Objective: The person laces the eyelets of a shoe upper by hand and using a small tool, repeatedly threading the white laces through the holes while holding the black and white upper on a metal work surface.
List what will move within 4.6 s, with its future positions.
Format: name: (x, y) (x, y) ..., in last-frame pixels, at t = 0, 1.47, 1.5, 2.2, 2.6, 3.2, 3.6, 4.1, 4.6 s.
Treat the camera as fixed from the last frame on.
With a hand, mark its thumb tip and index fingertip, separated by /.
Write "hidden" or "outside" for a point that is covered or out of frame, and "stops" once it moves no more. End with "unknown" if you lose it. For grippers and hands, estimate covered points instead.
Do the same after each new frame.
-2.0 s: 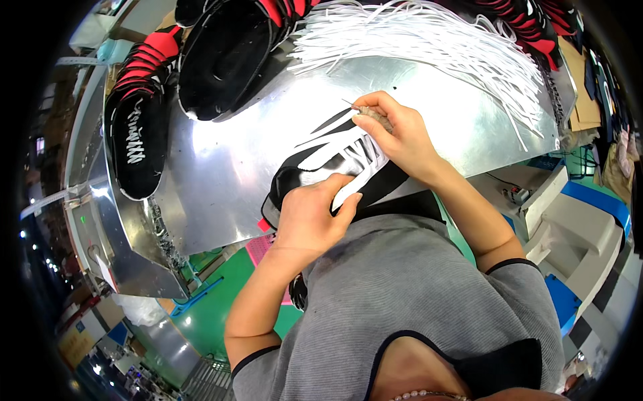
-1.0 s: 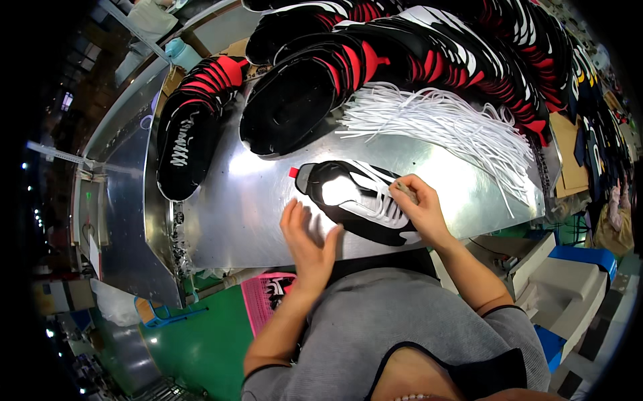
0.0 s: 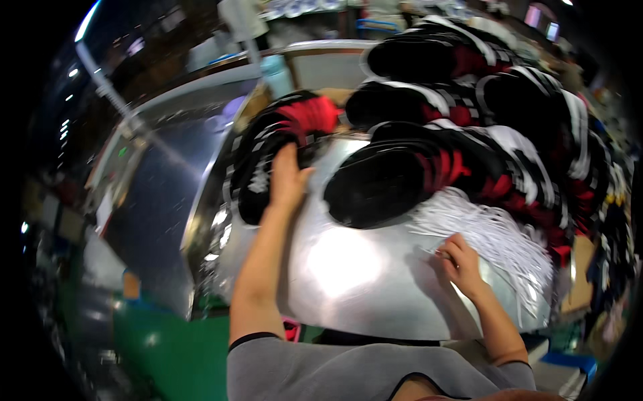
black and white shoe upper with red heel: (377, 185) (354, 294) (354, 293) (389, 284) (387, 284) (374, 295) (383, 278) (372, 273) (367, 209)
white shoelace: hidden (397, 321) (397, 323) (411, 307) (412, 306) (409, 301) (406, 315) (400, 293) (374, 258)
small awl with wrapped handle: (444, 255) (400, 272) (401, 273) (428, 298) (427, 302) (445, 286) (455, 277) (417, 294) (416, 290)
left hand: (310, 168)/(292, 145) (359, 266)/(356, 279) (365, 264)/(364, 282) (406, 290)/(412, 288) (407, 292)/(411, 289) (391, 292)/(397, 283) (397, 290)/(390, 286) (384, 302)/(383, 292) (352, 253)/(343, 239)
right hand: (441, 257)/(442, 253) (392, 273)/(389, 273) (393, 274)/(390, 274) (415, 297)/(412, 301) (420, 301)/(419, 295) (413, 290)/(419, 285) (430, 290)/(439, 269) (402, 295)/(403, 295) (429, 345)/(435, 340)

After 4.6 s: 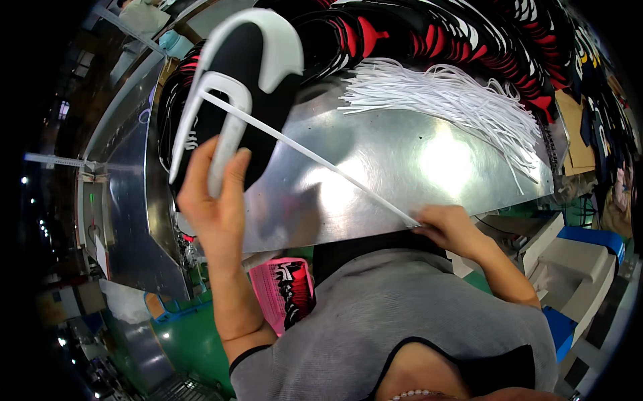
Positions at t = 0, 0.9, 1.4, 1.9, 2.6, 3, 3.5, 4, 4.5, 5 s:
black and white shoe upper with red heel: (236, 100) (316, 181) (325, 178) (324, 176) (315, 180) (326, 188) (331, 185) (330, 183) (362, 183) (359, 171)
white shoelace: (311, 155) (380, 202) (376, 204) (377, 201) (366, 197) (371, 224) (358, 212) (362, 217) (250, 202) (380, 175)
small awl with wrapped handle: (370, 172) (364, 163) hidden hidden hidden hidden (406, 157) (404, 162) (434, 155) (432, 159)
left hand: (241, 150)/(229, 141) (353, 176)/(342, 175) (349, 172)/(336, 179) (346, 174)/(336, 178) (334, 202)/(343, 190) (353, 201)/(354, 204) (321, 174)/(324, 171) (330, 184)/(329, 175) (163, 213)/(163, 214) (364, 167)/(362, 161)
right hand: (415, 233)/(420, 225) (351, 169)/(350, 163) (369, 186)/(371, 182) (369, 182)/(372, 179) (407, 164)/(409, 148) (373, 178)/(389, 152) (379, 165)/(392, 153) (380, 172)/(390, 160) (417, 165)/(420, 157) (408, 166)/(404, 155)

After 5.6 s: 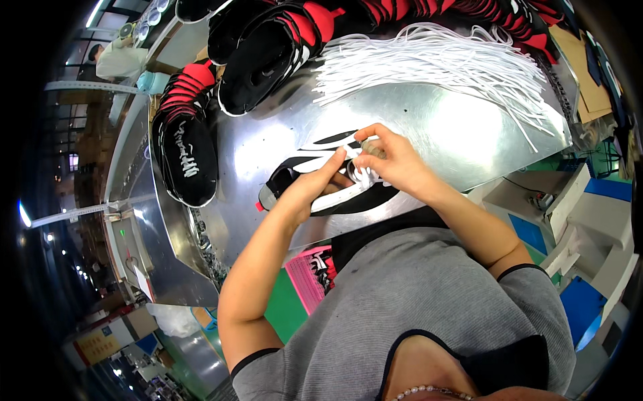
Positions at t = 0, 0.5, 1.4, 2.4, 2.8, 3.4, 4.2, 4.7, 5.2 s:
black and white shoe upper with red heel: (332, 178) (329, 178) (333, 180) (333, 175) (333, 180) (331, 174) (335, 172) (335, 179) (340, 191)
white shoelace: (362, 174) (364, 179) (366, 187) (345, 180) (352, 184) (349, 177) (355, 175) (353, 176) (368, 203)
small awl with wrapped handle: (372, 148) (367, 160) hidden hidden (375, 145) (373, 169) (371, 188) (391, 190) (369, 186)
left hand: (340, 147)/(351, 177) (349, 171)/(348, 177) (351, 178)/(358, 188) (338, 213)/(330, 209) (354, 203)/(344, 203) (352, 199)/(345, 185) (351, 195)/(342, 186) (349, 205)/(341, 202) (363, 217)/(359, 212)
right hand: (356, 162)/(355, 140) (358, 171)/(358, 148) (362, 168)/(358, 143) (345, 132)/(347, 118) (362, 145)/(355, 129) (369, 174)/(362, 160) (370, 192)/(373, 184) (384, 194)/(387, 186) (371, 193)/(368, 185)

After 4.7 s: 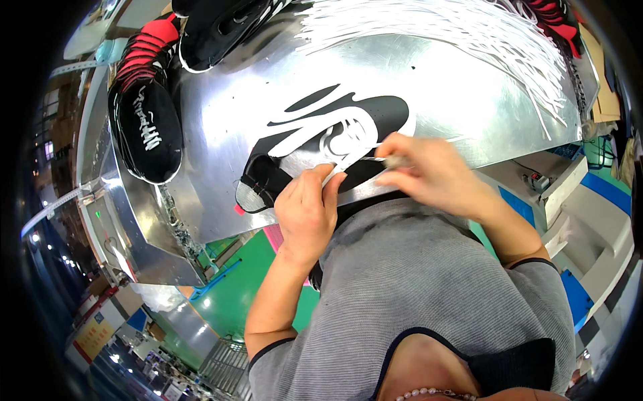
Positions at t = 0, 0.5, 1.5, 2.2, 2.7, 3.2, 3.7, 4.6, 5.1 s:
black and white shoe upper with red heel: (321, 143) (327, 158) (321, 164) (312, 155) (335, 147) (332, 146) (337, 136) (302, 122) (315, 121)
white shoelace: (344, 140) (362, 174) (353, 166) (347, 169) (366, 149) (352, 149) (353, 130) (350, 113) (372, 126)
small awl with wrapped handle: (392, 160) (365, 154) (355, 130) (337, 143) (392, 120) (397, 130) (402, 140) (391, 129) (408, 131)
left hand: (338, 175)/(329, 172) (354, 190)/(351, 185) (336, 155)/(316, 145) (341, 167)/(329, 140) (333, 144)/(327, 126) (337, 176)/(306, 136) (356, 169)/(343, 154) (347, 168)/(348, 154) (334, 150)/(333, 134)
right hand: (383, 166)/(387, 155) (367, 163)/(363, 153) (336, 148)/(335, 143) (345, 155)/(336, 130) (376, 126)/(377, 113) (368, 148)/(364, 137) (398, 149)/(403, 137) (361, 140)/(360, 132) (382, 142)/(377, 134)

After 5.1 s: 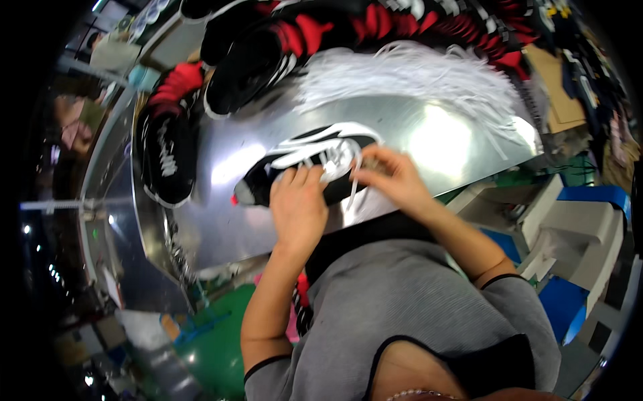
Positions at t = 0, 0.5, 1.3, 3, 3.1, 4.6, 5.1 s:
black and white shoe upper with red heel: (306, 162) (305, 167) (308, 170) (310, 193) (309, 192) (307, 187) (314, 188)
white shoelace: (347, 162) (335, 160) (332, 165) (324, 182) (322, 178) (336, 193) (335, 183)
small awl with wrapped handle: (374, 164) (355, 138) (346, 182) (333, 143) (333, 133) hidden (362, 143)
left hand: (320, 186)/(319, 173) (332, 186)/(322, 173) (334, 187)/(323, 182) (303, 183)/(289, 171) (301, 180)/(290, 169) (310, 190)/(295, 167) (321, 199)/(310, 172)
right hand: (354, 173)/(351, 169) (338, 143)/(342, 139) (346, 182)/(351, 176) (326, 156)/(322, 152) (326, 145)/(322, 142) (336, 168)/(339, 161) (342, 152)/(337, 144)

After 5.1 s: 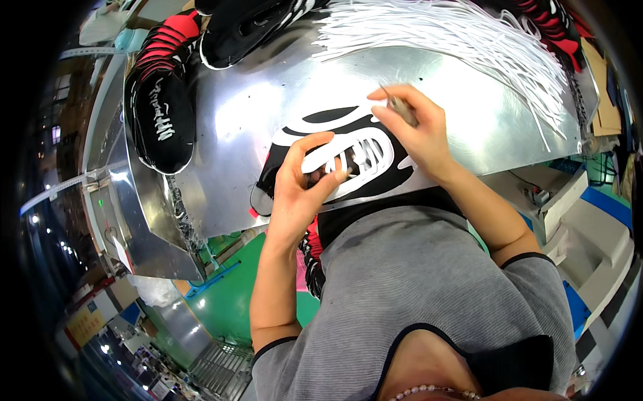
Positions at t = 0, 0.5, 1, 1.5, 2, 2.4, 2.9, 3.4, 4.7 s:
black and white shoe upper with red heel: (337, 158) (345, 139) (341, 140) (335, 137) (334, 138) (336, 143) (346, 150) (188, 173) (133, 105)
black and white shoe upper with red heel: (246, 30) (246, 30) (246, 30) (246, 30) (246, 30) (246, 30) (246, 30) (246, 30) (181, 99)
white shoelace: (362, 152) (347, 161) (356, 140) (348, 129) (355, 132) (360, 133) (369, 143) stops
small awl with wrapped handle: (401, 108) (398, 140) (394, 169) (377, 143) (376, 162) (401, 107) (410, 85) (361, 89) (387, 5)
left hand: (345, 172)/(331, 138) (326, 131)/(325, 116) (337, 183)/(323, 158) (355, 166)/(334, 154) (358, 171)/(345, 157) (359, 176)/(352, 158) (328, 214)/(306, 202) (205, 169)/(193, 154) (155, 153)/(155, 146)
right hand: (374, 118)/(368, 106) (365, 223)/(358, 224) (371, 175)/(374, 173) (356, 154)/(361, 152) (368, 165)/(374, 161) (392, 118)/(392, 113) (400, 89)/(394, 84) (354, 94)/(353, 90) (381, 7)/outside

